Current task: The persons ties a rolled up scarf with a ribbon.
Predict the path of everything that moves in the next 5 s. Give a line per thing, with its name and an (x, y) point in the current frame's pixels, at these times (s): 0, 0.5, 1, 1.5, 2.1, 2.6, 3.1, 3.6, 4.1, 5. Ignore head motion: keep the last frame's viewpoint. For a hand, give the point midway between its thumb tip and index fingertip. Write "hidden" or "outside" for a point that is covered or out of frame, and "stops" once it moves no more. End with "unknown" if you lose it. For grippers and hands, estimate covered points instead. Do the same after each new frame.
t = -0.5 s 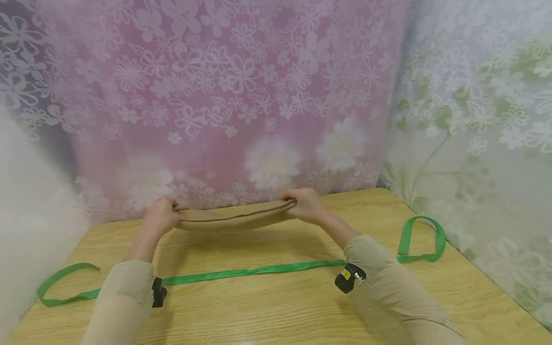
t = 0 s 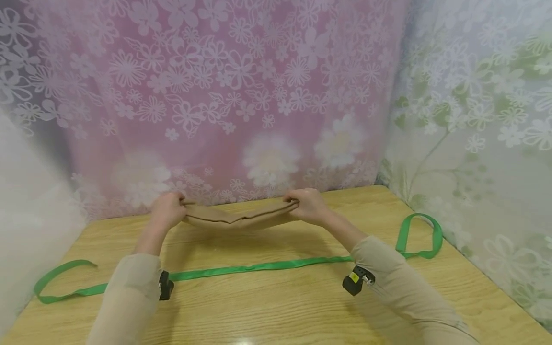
rolled tan scarf: (240, 218) (248, 220) (258, 224) (266, 227) (263, 237) (264, 242) (263, 248) (263, 248) (263, 248) (266, 267)
left hand: (190, 202) (201, 202) (215, 199) (227, 200) (234, 204) (242, 205) (257, 203) (266, 202) (264, 202) (253, 218)
right hand: (292, 205) (299, 210) (310, 215) (318, 221) (312, 233) (307, 242) (301, 253) (290, 268) (283, 279) (265, 333)

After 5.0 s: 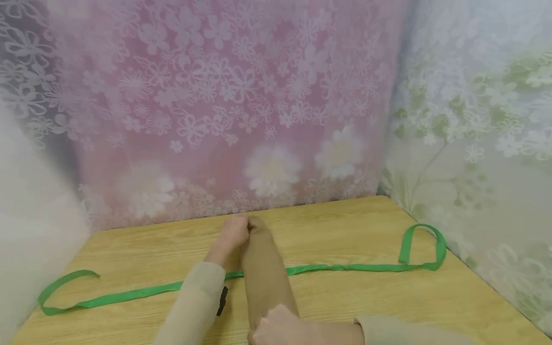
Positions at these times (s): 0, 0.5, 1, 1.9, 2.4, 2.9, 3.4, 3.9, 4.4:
left hand: (254, 227) (253, 228) (242, 233) (223, 256) (219, 278) (217, 279) (221, 279) (221, 275) (219, 271)

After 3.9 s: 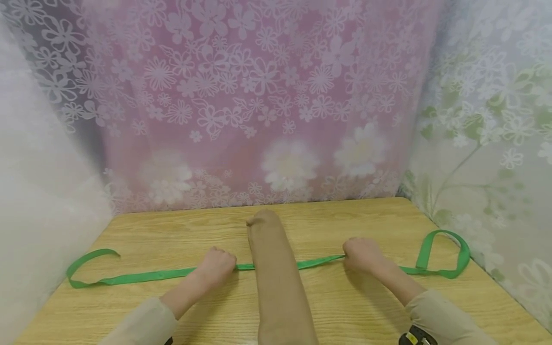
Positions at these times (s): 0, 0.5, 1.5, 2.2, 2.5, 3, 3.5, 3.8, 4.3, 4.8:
left hand: (234, 267) (233, 263) (218, 266) (222, 246) (228, 236) (238, 234) (250, 233) (256, 235) (261, 233) (267, 234)
right hand: (357, 257) (358, 256) (364, 254) (353, 226) (348, 223) (343, 221) (337, 221) (330, 227) (318, 238) (312, 237)

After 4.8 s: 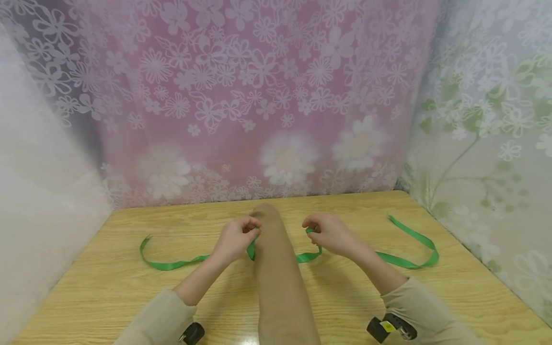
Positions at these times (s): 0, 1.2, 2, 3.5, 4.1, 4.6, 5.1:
green ribbon: (301, 258) (300, 256) (299, 254) (282, 223) (283, 222) (283, 223) (279, 228)
left hand: (267, 229) (270, 219) (276, 215) (286, 214) (287, 217) (286, 217) (277, 218)
right hand: (311, 231) (295, 225) (286, 222) (283, 220) (285, 217) stops

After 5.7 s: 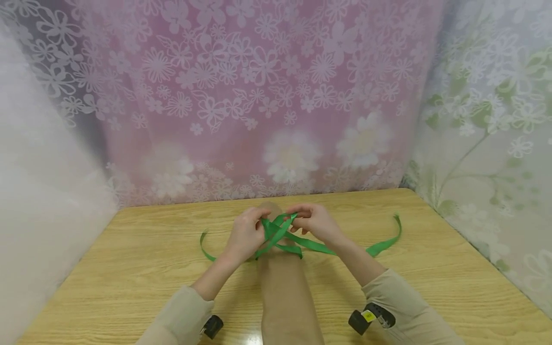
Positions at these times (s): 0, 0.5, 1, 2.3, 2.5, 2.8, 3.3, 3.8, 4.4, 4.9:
green ribbon: (279, 233) (279, 234) (280, 236) (278, 242) stops
left hand: (271, 219) (271, 224) (268, 226) (232, 227) (227, 227) (223, 225) (218, 224) (209, 226) (198, 226) (184, 229)
right hand: (294, 217) (302, 218) (310, 220) (338, 218) (343, 216) (349, 215) (361, 211) (373, 212) (387, 210) (398, 209)

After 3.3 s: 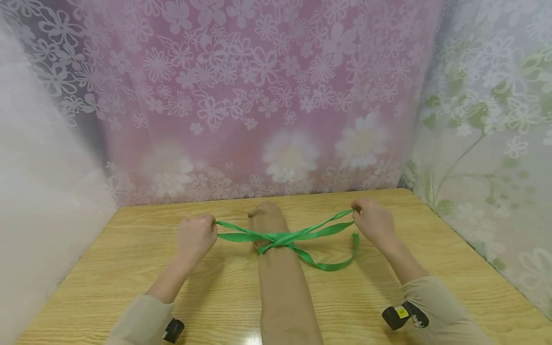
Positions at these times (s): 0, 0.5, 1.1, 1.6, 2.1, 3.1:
left hand: (218, 223) (208, 224) (197, 225) (184, 227) (170, 227) (146, 238)
right hand: (359, 210) (371, 211) (385, 210) (395, 208) (407, 205) (418, 203)

